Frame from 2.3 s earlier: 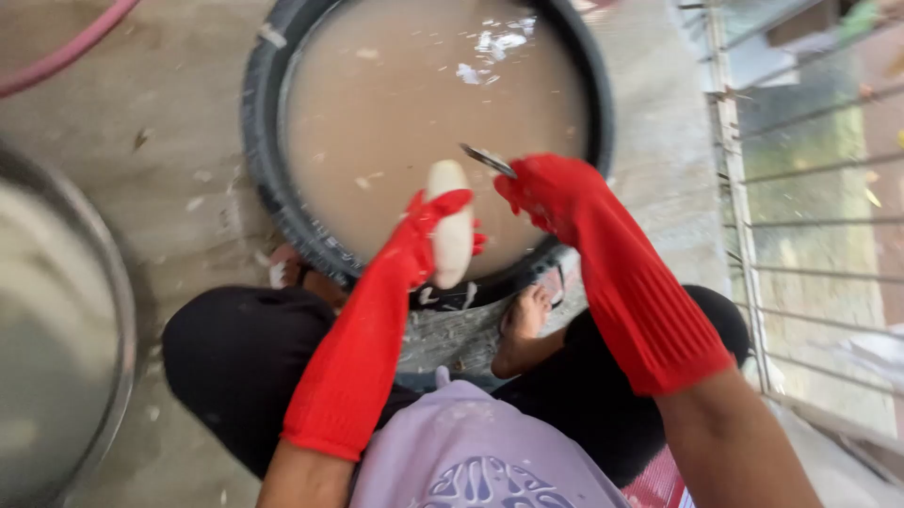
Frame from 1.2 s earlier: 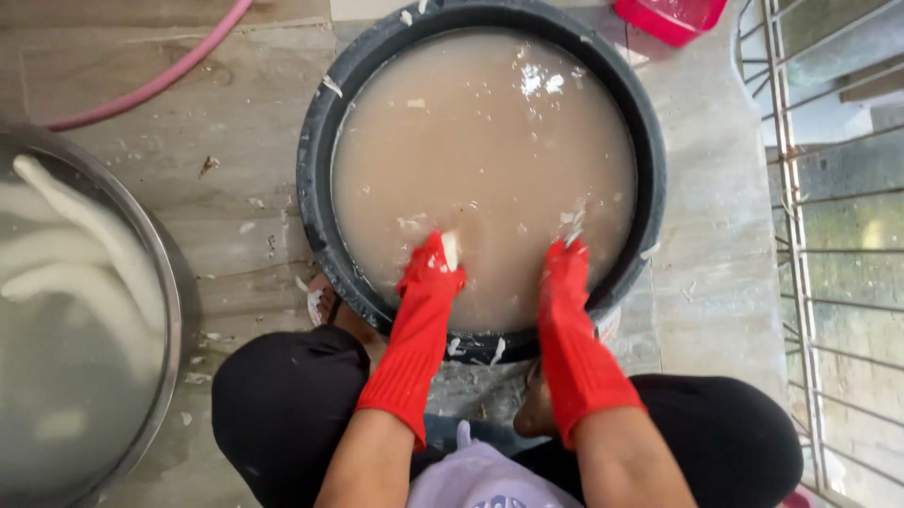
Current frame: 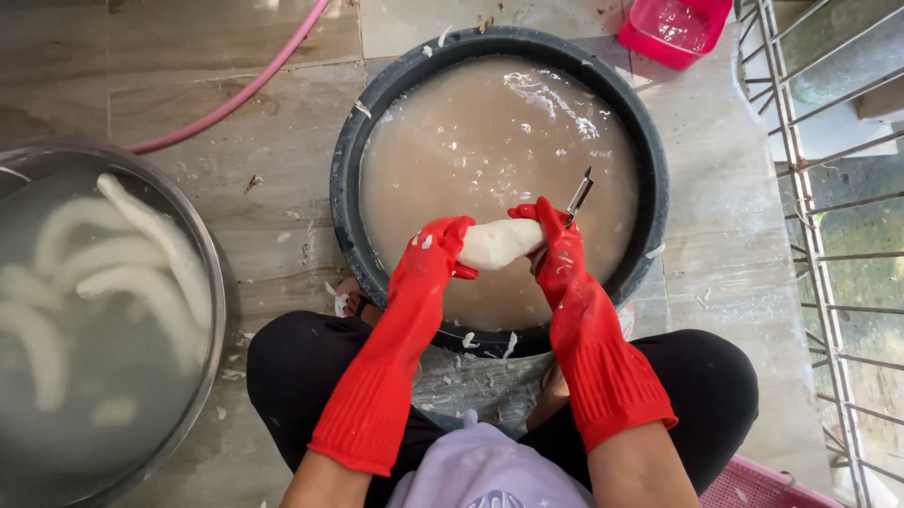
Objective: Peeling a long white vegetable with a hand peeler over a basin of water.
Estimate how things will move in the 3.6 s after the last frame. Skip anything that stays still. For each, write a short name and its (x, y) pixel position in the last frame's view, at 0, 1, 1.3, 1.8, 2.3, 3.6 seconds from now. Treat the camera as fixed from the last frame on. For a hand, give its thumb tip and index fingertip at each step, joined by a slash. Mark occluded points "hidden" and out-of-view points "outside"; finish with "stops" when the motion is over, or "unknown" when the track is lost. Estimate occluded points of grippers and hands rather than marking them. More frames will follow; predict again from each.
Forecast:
peeled white root vegetable: (499, 243) (465, 244) (471, 256) (486, 261) (494, 273) (471, 261)
metal hand peeler: (578, 198) (524, 222) (540, 191) (517, 222) (519, 229) (529, 215)
left hand: (465, 224)/(465, 223) (458, 211)/(449, 211) (479, 231)/(478, 218) (516, 240)/(501, 228) (518, 262)/(500, 234) (473, 234)/(448, 242)
right hand: (542, 200)/(524, 213) (482, 241)/(491, 235) (513, 212)/(527, 214) (530, 238)/(528, 224) (543, 232)/(560, 272) (504, 236)/(499, 237)

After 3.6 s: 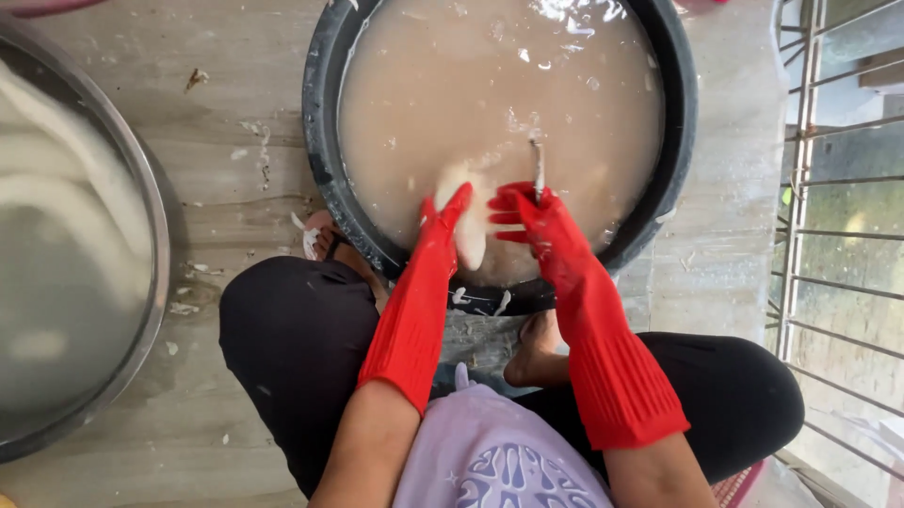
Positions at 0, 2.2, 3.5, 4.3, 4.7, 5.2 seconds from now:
peeled white root vegetable: (463, 217) (524, 214) (515, 221) (524, 166) (563, 215) (544, 214)
metal hand peeler: (538, 172) (546, 166) (573, 163) (607, 111) (637, 116) (602, 117)
left hand: (471, 188)/(436, 191) (533, 238)/(517, 191) (499, 207)/(487, 219) (520, 212)/(504, 158) (555, 229)/(561, 197) (540, 191)/(552, 211)
right hand: (508, 195)/(499, 193) (605, 235)/(572, 190) (536, 173)/(529, 177) (577, 115)/(551, 111) (620, 182)/(575, 129) (584, 132)/(561, 149)

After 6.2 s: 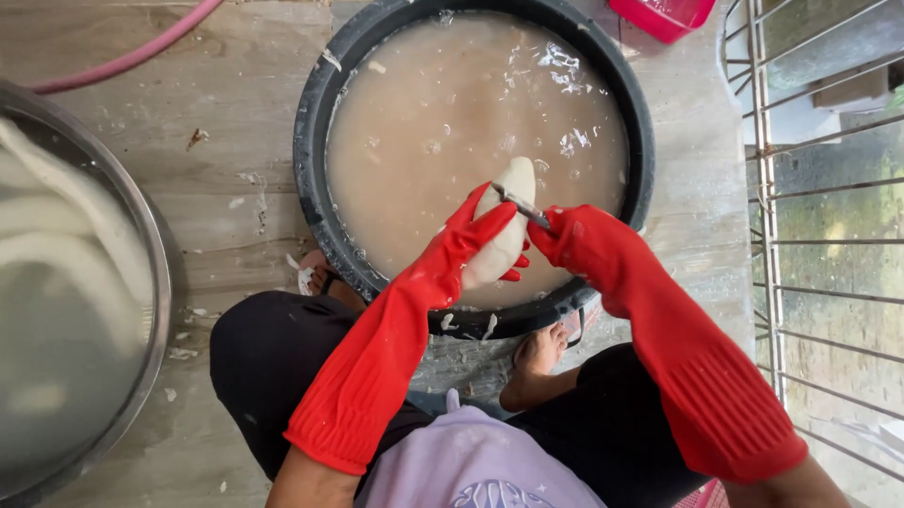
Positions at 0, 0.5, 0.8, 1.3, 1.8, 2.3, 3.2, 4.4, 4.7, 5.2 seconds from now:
peeled white root vegetable: (501, 226) (501, 230) (499, 229) (490, 227) (486, 219) (492, 196) (476, 226) (530, 186) (514, 162) (459, 186)
metal hand peeler: (524, 209) (535, 168) (513, 226) (511, 224) (530, 188) (494, 259) (532, 166) (640, 143) (642, 138) (504, 173)
left hand: (507, 204)/(510, 190) (490, 216)/(516, 213) (484, 236)/(498, 228) (476, 250)/(473, 234) (477, 249)/(460, 226) (473, 252)/(449, 225) (459, 203)/(490, 215) (490, 155)/(498, 163) (466, 135)/(474, 124) (409, 130)/(435, 107)
right hand: (550, 241)/(545, 243) (552, 209)/(549, 232) (536, 257)/(543, 262) (533, 273)/(527, 277) (535, 232)/(543, 249) (500, 273)/(512, 289) (502, 170)/(492, 164) (581, 126)/(563, 125) (590, 128)/(571, 113) (465, 193)/(463, 179)

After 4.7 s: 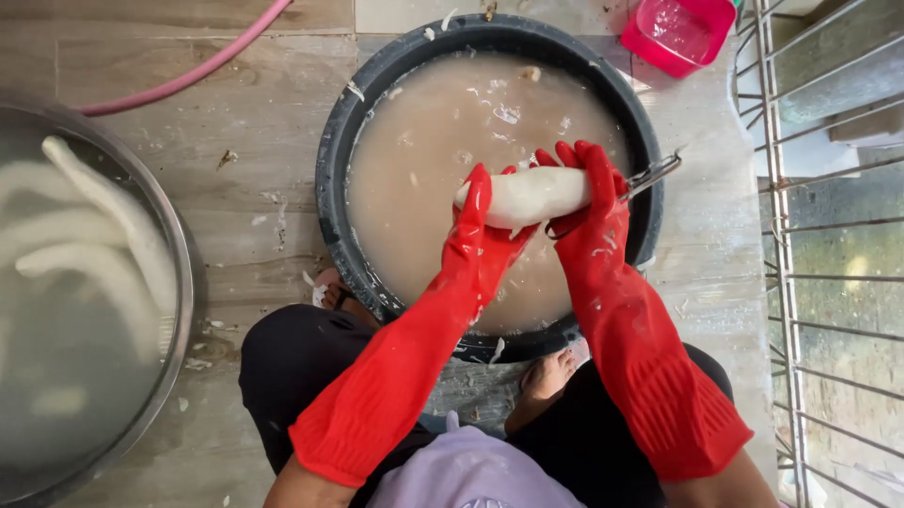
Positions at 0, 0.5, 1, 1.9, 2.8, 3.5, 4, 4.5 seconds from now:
peeled white root vegetable: (525, 195) (472, 215) (464, 224) (497, 257) (493, 242) (464, 244) (467, 260) (478, 206)
metal hand peeler: (648, 176) (516, 204) (546, 190) (518, 234) (512, 222) (503, 268) (504, 292) (522, 231)
left hand: (480, 169)/(488, 157) (427, 161)/(452, 141) (417, 187)/(464, 172) (525, 250)/(506, 211) (510, 253)/(485, 208) (453, 215)/(438, 199) (439, 223)/(434, 228) (443, 151)/(477, 157)
right hand: (598, 165)/(581, 151) (477, 222)/(477, 208) (514, 196)/(497, 199) (583, 283)/(555, 254) (560, 265)/(533, 241) (480, 243)/(474, 255) (502, 260)/(511, 270) (493, 257)/(507, 199)

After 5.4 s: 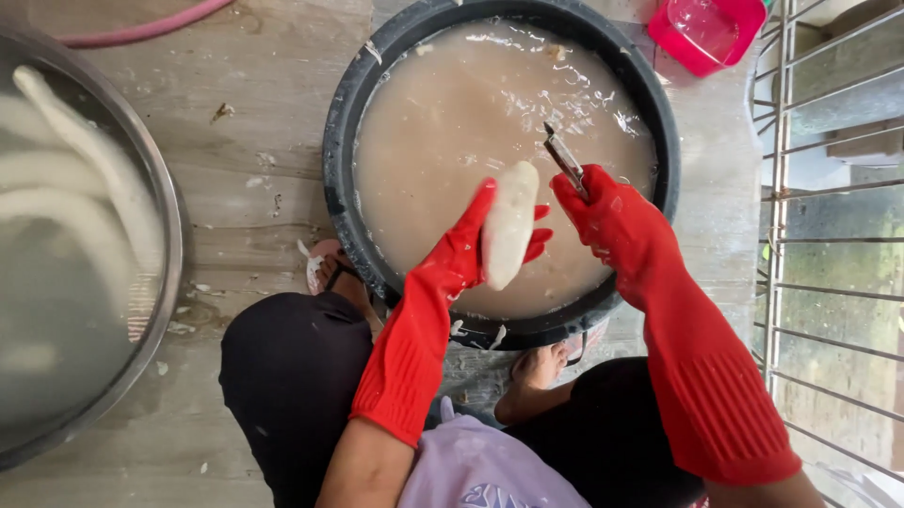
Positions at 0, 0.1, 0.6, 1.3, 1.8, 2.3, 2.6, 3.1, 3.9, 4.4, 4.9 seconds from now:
peeled white root vegetable: (510, 224) (522, 227) (528, 232) (529, 236) (524, 228) (526, 236) (522, 236) (522, 230) (521, 233) (526, 226) (516, 233)
metal hand peeler: (566, 162) (565, 167) (560, 188) (550, 204) (556, 198) (543, 201) (533, 210) (538, 200) (527, 218) (544, 190) (518, 231)
left hand: (483, 185)/(527, 195) (520, 210)/(518, 188) (551, 238)/(536, 197) (545, 245)/(525, 198) (545, 247)/(520, 196) (556, 248)/(525, 194) (556, 246)/(523, 191) (536, 226)/(517, 196) (503, 191)/(531, 198) (544, 238)/(522, 181) (499, 178)/(508, 188)
right hand: (563, 211)/(563, 208) (571, 213)/(568, 201) (569, 221)/(568, 221) (567, 246)/(567, 243) (562, 235)/(564, 235) (557, 234)/(565, 223) (560, 235)/(564, 232) (562, 232)/(557, 242) (549, 240)/(549, 232) (585, 248)/(565, 241) (534, 247)/(534, 255)

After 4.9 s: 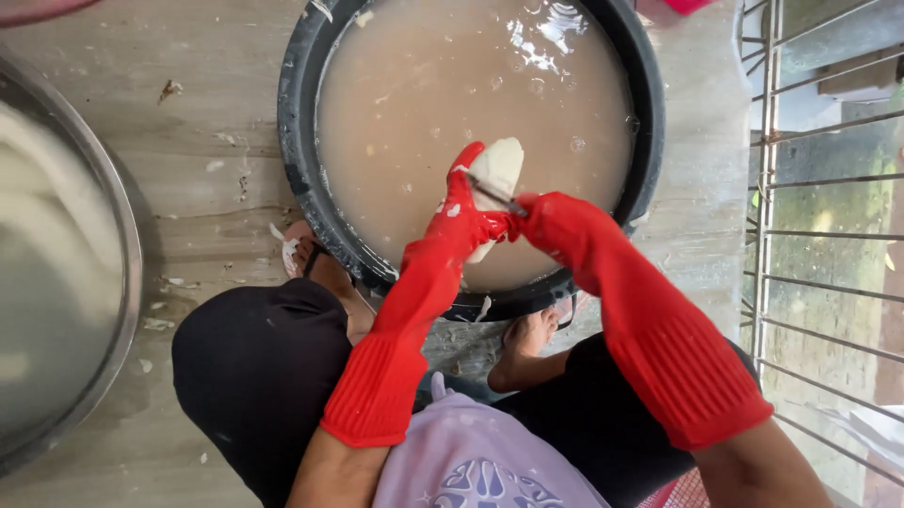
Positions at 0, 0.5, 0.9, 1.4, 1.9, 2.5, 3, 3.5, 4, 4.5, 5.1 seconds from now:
peeled white root vegetable: (492, 196) (483, 193) (483, 201) (431, 175) (472, 180) (508, 219) (491, 218) (469, 251) (491, 185) (505, 192) (518, 202)
metal hand peeler: (494, 193) (499, 183) (491, 192) (588, 153) (556, 112) (587, 161) (564, 149) (486, 211) (569, 163) (549, 160) (536, 195)
left hand: (467, 138)/(480, 147) (447, 157)/(468, 160) (462, 167)/(488, 168) (448, 207)/(405, 153) (481, 215)/(450, 172) (490, 187)/(492, 196) (476, 186)/(516, 210) (468, 165)/(519, 162) (472, 136)/(506, 168) (506, 152)/(532, 168) (512, 156)/(538, 188)
right hand: (512, 210)/(513, 218) (516, 206)/(519, 210) (520, 231)/(518, 224) (580, 191)/(586, 195) (528, 136)/(524, 127) (554, 156)/(534, 134) (537, 156)/(491, 150) (467, 191)/(455, 134) (517, 166)/(520, 126) (562, 189)/(556, 220) (558, 228)/(560, 246)

